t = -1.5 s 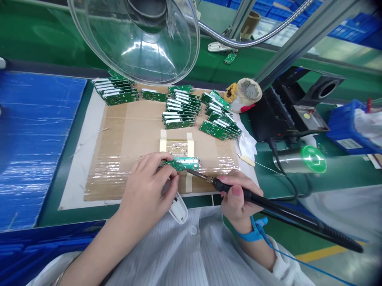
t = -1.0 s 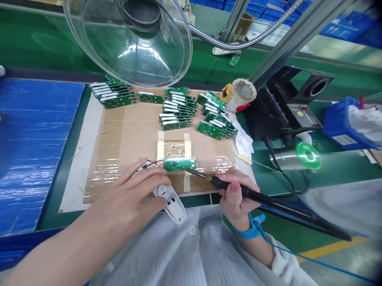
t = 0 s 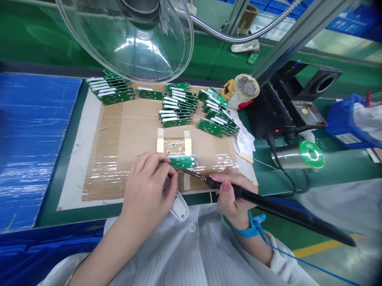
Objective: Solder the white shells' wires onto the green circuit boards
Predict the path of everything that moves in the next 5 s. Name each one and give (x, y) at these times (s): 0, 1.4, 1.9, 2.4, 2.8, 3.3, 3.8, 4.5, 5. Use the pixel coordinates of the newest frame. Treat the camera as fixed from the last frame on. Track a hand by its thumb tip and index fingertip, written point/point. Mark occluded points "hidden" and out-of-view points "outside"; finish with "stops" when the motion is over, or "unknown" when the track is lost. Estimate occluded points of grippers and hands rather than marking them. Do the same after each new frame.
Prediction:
black soldering iron: (248, 196) (227, 137) (241, 149) (208, 168) (205, 174) (235, 160) (228, 164) (228, 161) (204, 171)
white plastic shell with wires: (174, 199) (27, 95) outside stops
green circuit board: (181, 162) (44, 76) outside outside outside hidden hidden hidden hidden
white plastic shell with wires: hidden outside outside (144, 186) (143, 187) (138, 200) (132, 201) (122, 194) (123, 194)
green circuit board: (211, 128) (209, 127) (201, 141) (177, 162) stops
left hand: (171, 171)/(173, 177) (35, 95)/(53, 90) (1, 125)/outside (130, 161)/(134, 152) (155, 140)/(157, 145) (161, 155)/(159, 166) (163, 156)/(158, 166) (166, 154)/(161, 164) (164, 153)/(160, 163)
right hand: (217, 180)/(209, 179) (209, 134)/(210, 114) (208, 145)/(214, 123) (186, 163)/(179, 144) (189, 162)/(175, 149) (212, 152)/(203, 154) (199, 157)/(193, 160) (200, 154)/(193, 156) (183, 159)/(178, 142)

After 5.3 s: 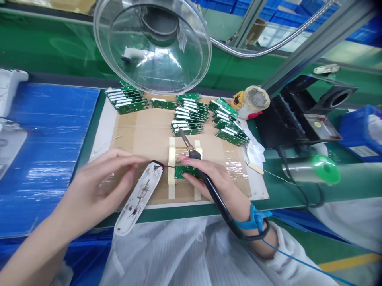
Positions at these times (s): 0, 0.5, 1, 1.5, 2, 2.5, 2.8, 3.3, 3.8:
black soldering iron: (210, 186) (212, 190) (250, 177) (240, 180) (250, 175) (245, 178) (240, 179) (244, 181) (245, 181)
white plastic shell with wires: (139, 198) (147, 180) (132, 163) (130, 163) stops
left hand: (139, 171)/(151, 164) (156, 192)/(167, 191) (166, 167)/(169, 170) (167, 166)/(167, 171) (165, 168)/(169, 171) (167, 168)/(170, 172) (168, 169)/(169, 173) (169, 169)/(169, 173) (166, 168)/(170, 170)
right hand: (187, 176)/(180, 161) (188, 175)/(181, 161) (227, 166)/(215, 164) (210, 171)/(205, 173) (234, 166)/(225, 161) (229, 172)/(213, 171) (213, 172)/(206, 172) (228, 172)/(213, 174) (229, 172)/(214, 173)

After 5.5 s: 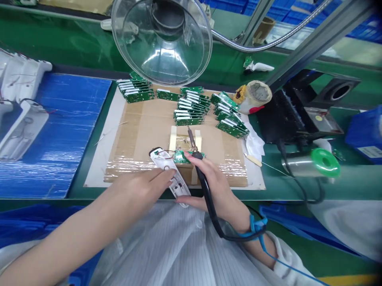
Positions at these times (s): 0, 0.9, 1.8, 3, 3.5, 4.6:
black soldering iron: (204, 184) (229, 180) (252, 189) hidden (258, 174) (250, 177)
white plastic shell with wires: (171, 175) (178, 188) (177, 186) (174, 189) (165, 191) (166, 192)
left hand: (162, 181)/(177, 177) (181, 164)/(184, 170) (180, 165)/(182, 169) (182, 166)/(184, 169) (181, 163)/(183, 166) (181, 163)/(181, 166)
right hand: (176, 201)/(189, 156) (204, 174)/(211, 153) (224, 177)/(216, 173) unknown

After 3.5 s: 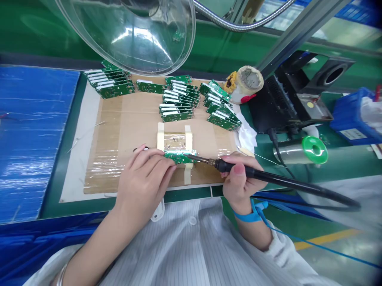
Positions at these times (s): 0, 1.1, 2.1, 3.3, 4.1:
black soldering iron: (253, 173) (245, 175) (228, 174) (189, 194) (179, 202)
white plastic shell with wires: (154, 199) (155, 199) (150, 191) (119, 189) (119, 189)
green circuit board: (180, 157) (180, 157) (178, 161) (148, 182) (140, 183)
left hand: (171, 164)/(173, 167) (171, 164)/(171, 167) (161, 173)/(163, 178) (123, 188)/(130, 190) (113, 186)/(116, 182)
right hand: (236, 163)/(221, 160) (217, 167)/(209, 165) (195, 163)/(202, 142) (166, 192)/(159, 177) (157, 199)/(146, 185)

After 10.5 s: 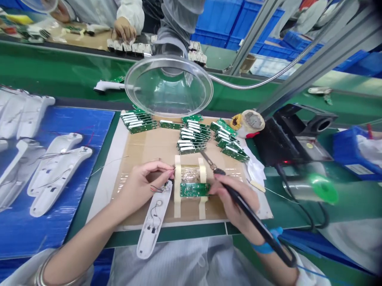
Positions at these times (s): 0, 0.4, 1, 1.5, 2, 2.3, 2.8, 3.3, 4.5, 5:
black soldering iron: (236, 198) (252, 192) (248, 197) (243, 195) (250, 196) (251, 197) (255, 198) (241, 198) (246, 199) (239, 197)
white plastic shell with wires: (155, 218) (154, 228) (153, 231) (154, 229) (155, 229) (160, 222) (140, 174) (139, 176) (140, 173) (140, 172)
left hand: (174, 171)/(172, 175) (180, 183)/(175, 193) (179, 183)/(175, 193) (180, 181)/(175, 192) (176, 182)/(178, 187) (174, 205)/(181, 201) (164, 192)/(177, 193) (172, 186)/(173, 192) (172, 184)/(177, 186) (174, 184)/(175, 188)
right hand: (213, 186)/(210, 175) (236, 184)/(221, 184) (225, 188)/(217, 190) (217, 187)/(213, 188) (231, 186)/(223, 188) (234, 188)/(224, 189) (237, 188)/(225, 188) (217, 191)/(211, 192) (229, 190)/(218, 193) (217, 189)/(211, 190)

